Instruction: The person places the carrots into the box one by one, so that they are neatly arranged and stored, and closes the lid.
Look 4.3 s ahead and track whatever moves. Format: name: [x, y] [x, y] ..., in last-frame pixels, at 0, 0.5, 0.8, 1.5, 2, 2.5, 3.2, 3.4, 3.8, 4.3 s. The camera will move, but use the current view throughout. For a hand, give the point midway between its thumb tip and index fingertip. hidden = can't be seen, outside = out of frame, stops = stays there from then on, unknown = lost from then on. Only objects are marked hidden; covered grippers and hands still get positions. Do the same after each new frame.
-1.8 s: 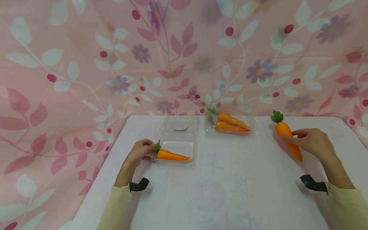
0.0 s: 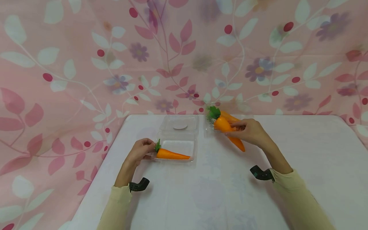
orange toy carrot with green leaves: [228, 131] [207, 134] [198, 135] [177, 137] [171, 144] [172, 146] stops
left hand: [154, 145] [154, 145] [154, 145] [154, 145] [154, 145] [154, 145] [154, 146] [154, 146] [153, 142] [154, 132]
right hand: [227, 130] [205, 135] [196, 136] [175, 137] [168, 145] [171, 149] [175, 141] [180, 136] [191, 129] [194, 133]

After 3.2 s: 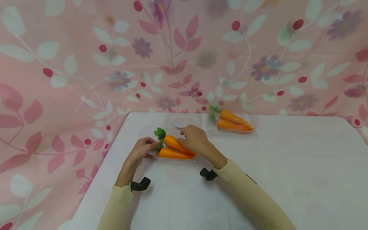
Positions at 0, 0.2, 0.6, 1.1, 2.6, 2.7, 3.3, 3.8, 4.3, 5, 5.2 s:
left hand: [156, 145] [156, 145] [155, 140] [156, 130] [162, 126] [162, 126] [161, 128] [160, 127] [153, 136] [150, 152] [153, 155]
right hand: [178, 140] [183, 135] [194, 128] [197, 132] [198, 142] [199, 142] [199, 113] [196, 116] [193, 133] [192, 162] [193, 166]

